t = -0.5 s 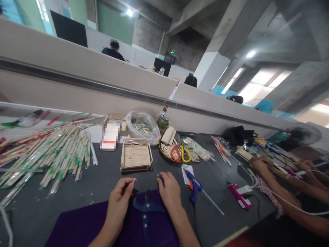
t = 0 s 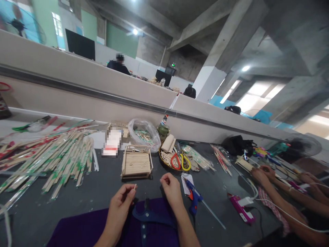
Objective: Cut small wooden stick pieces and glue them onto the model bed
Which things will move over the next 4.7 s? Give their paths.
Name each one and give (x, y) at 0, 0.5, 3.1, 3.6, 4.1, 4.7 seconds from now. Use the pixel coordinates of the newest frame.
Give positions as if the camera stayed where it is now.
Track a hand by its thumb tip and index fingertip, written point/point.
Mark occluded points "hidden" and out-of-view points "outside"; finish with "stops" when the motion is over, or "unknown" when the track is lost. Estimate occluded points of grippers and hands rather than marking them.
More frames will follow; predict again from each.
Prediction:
dark blue cutting pliers: (147, 216) (147, 216) (141, 198) (142, 211) (139, 196) (146, 194)
small wooden stick piece: (136, 187) (134, 186) hidden hidden hidden (138, 196)
left hand: (138, 188)/(137, 188) (137, 187)/(136, 185) (131, 196)/(132, 199) unknown
right hand: (163, 180)/(161, 182) (171, 156)/(171, 160) (159, 208)/(156, 198) (160, 208)/(153, 202) unknown

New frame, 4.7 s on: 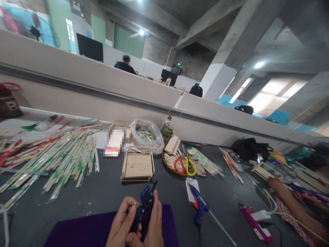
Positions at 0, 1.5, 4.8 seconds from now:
dark blue cutting pliers: (145, 201) (143, 211) (143, 207)
left hand: (137, 205)/(137, 212) (137, 204)/(139, 211) (141, 195)/(140, 203)
right hand: (125, 236)/(157, 198) (147, 223)/(154, 197) (143, 222)/(142, 217)

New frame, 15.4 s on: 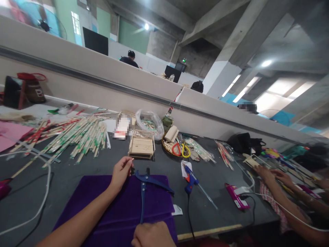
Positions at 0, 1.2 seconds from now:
right hand: (135, 246)/(137, 240) (156, 199)/(157, 180)

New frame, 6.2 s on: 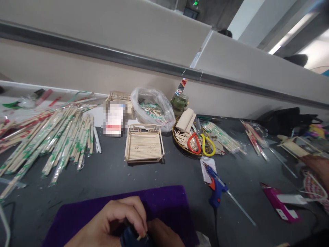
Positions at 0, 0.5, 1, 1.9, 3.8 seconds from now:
dark blue cutting pliers: (134, 237) (132, 230) (134, 221) (139, 229) (153, 190)
left hand: outside/(143, 240) outside/(141, 232) (128, 242)/(142, 218) outside/(140, 232) (164, 212)/(154, 191)

